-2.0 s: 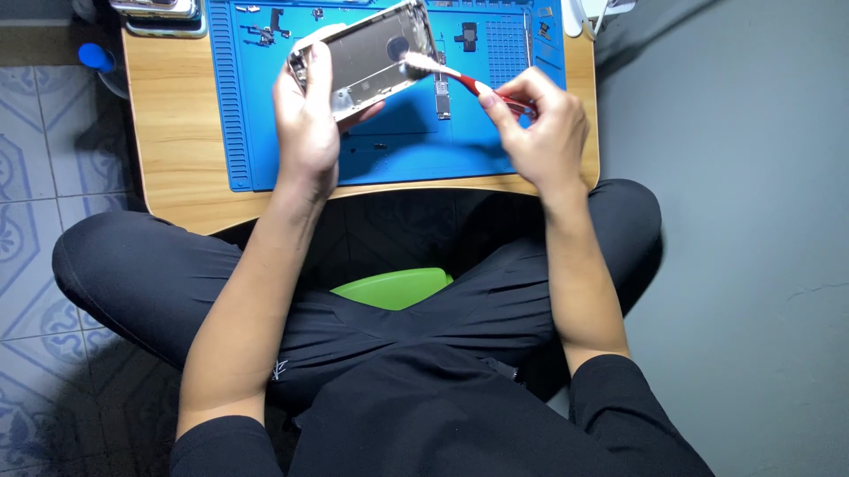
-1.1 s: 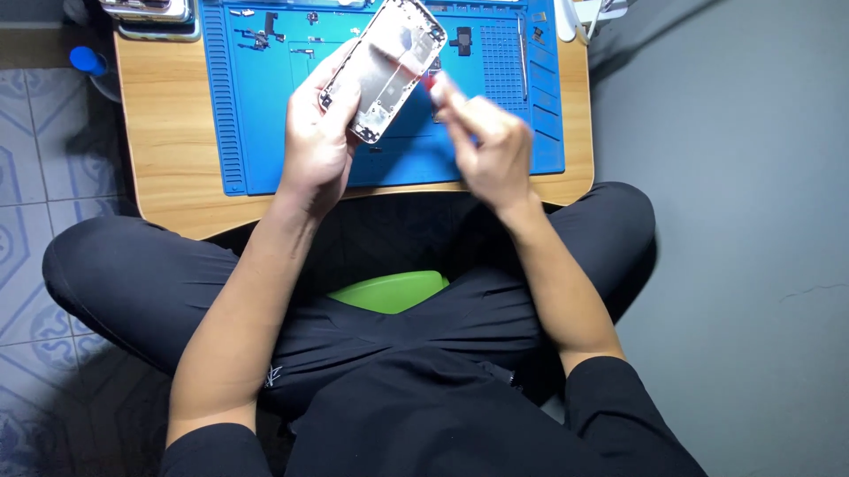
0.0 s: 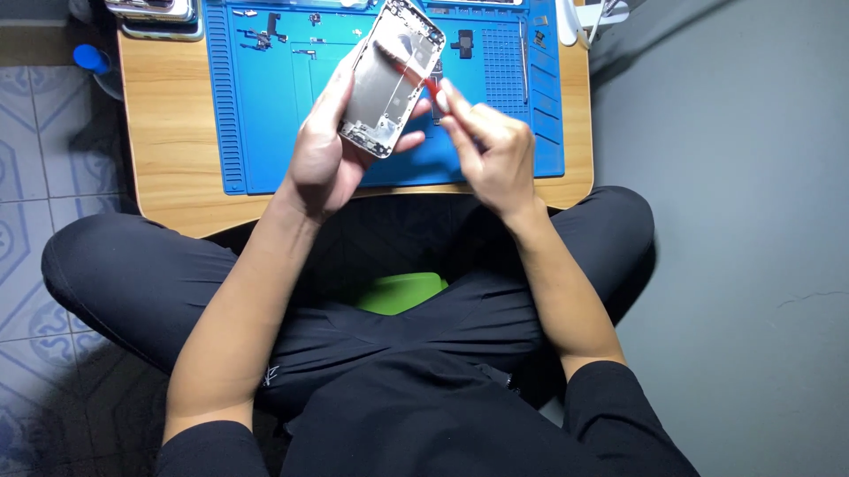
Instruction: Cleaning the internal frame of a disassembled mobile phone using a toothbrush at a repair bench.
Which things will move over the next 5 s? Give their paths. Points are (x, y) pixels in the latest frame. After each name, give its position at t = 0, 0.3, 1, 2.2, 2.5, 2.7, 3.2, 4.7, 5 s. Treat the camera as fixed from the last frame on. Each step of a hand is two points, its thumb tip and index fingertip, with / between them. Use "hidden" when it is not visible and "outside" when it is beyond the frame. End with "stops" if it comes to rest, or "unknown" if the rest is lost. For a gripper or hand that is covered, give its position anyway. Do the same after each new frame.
silver phone housing: (391, 77) (383, 71) (347, 69) (370, 81) (372, 81) (373, 88) (387, 95) (400, 104) (396, 103)
red and white toothbrush: (434, 87) (421, 102) (398, 126) (431, 116) (437, 107) (430, 125) (458, 72) (447, 87) (438, 97)
left hand: (351, 70)/(382, 42) (338, 66)/(383, 47) (304, 59)/(377, 51) (340, 68)/(370, 53) (341, 67)/(359, 48) (344, 73)/(373, 56) (355, 75)/(396, 68) (367, 84)/(419, 91) (362, 83)/(416, 89)
right hand: (445, 120)/(445, 82) (436, 132)/(431, 96) (423, 155)/(411, 128) (453, 134)/(445, 109) (458, 129)/(453, 100) (449, 144)/(441, 118) (475, 101)/(476, 72) (463, 113)/(461, 82) (456, 122)/(452, 98)

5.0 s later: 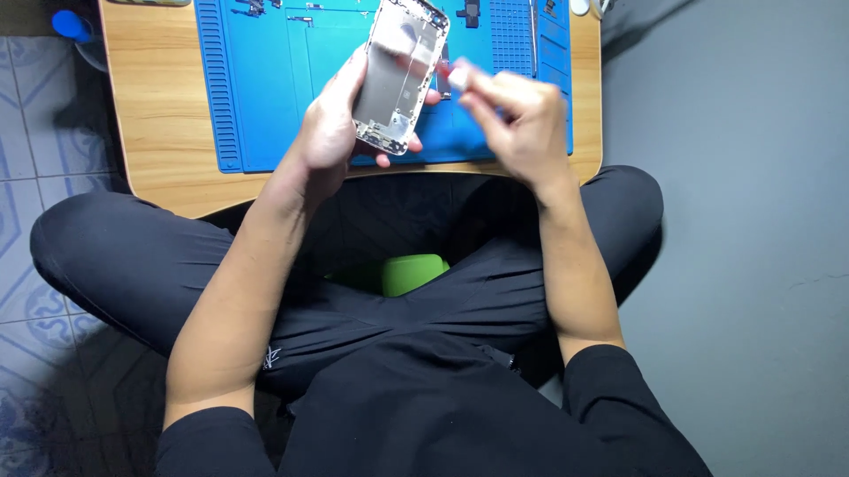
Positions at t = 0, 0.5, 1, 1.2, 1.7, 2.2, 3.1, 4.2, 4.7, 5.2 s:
silver phone housing: (401, 74) (402, 73) (403, 76) (403, 75) (405, 73) (407, 72) (377, 53) (388, 63) (383, 61) (374, 57)
red and white toothbrush: (444, 69) (447, 65) (467, 40) (442, 70) (444, 66) (456, 46) (449, 65) (471, 48) (461, 64) (452, 76)
left hand: (365, 50)/(422, 58) (366, 50)/(423, 57) (369, 47)/(430, 62) (366, 49)/(429, 68) (375, 58)/(426, 64) (377, 51)/(426, 57) (338, 34)/(395, 40) (351, 40)/(404, 43) (343, 38)/(403, 44) (331, 30)/(393, 42)
right hand: (464, 96)/(459, 70) (463, 94)/(461, 61) (482, 69)/(485, 35) (461, 94)/(458, 61) (461, 96)/(459, 64) (472, 80)/(473, 44) (470, 98)/(467, 66) (486, 84)/(486, 53) (482, 97)/(477, 65) (473, 105)/(467, 81)

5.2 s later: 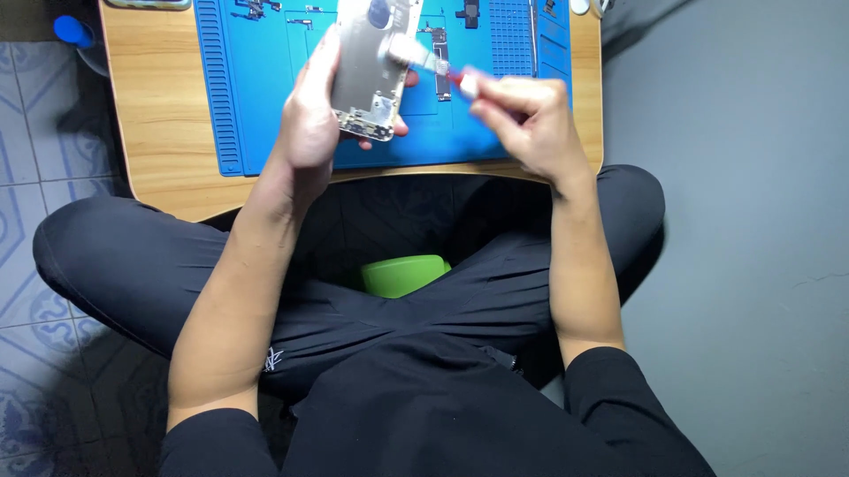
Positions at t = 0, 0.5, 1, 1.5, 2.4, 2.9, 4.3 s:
silver phone housing: (374, 58) (381, 63) (376, 61) (377, 62) (378, 56) (365, 52) (402, 82)
red and white toothbrush: (452, 77) (472, 47) (445, 85) (447, 69) (444, 65) (424, 73) (464, 45)
left hand: (331, 32)/(393, 43) (340, 39)/(401, 48) (337, 39)/(394, 45) (336, 39)/(396, 47) (367, 55)/(378, 34) (362, 46)/(364, 29) (412, 104)/(396, 67)
right hand: (474, 105)/(468, 82) (487, 82)/(487, 48) (468, 113)/(459, 88) (470, 101)/(465, 71) (467, 106)/(454, 55) (428, 68)/(445, 82) (454, 52)/(457, 64)

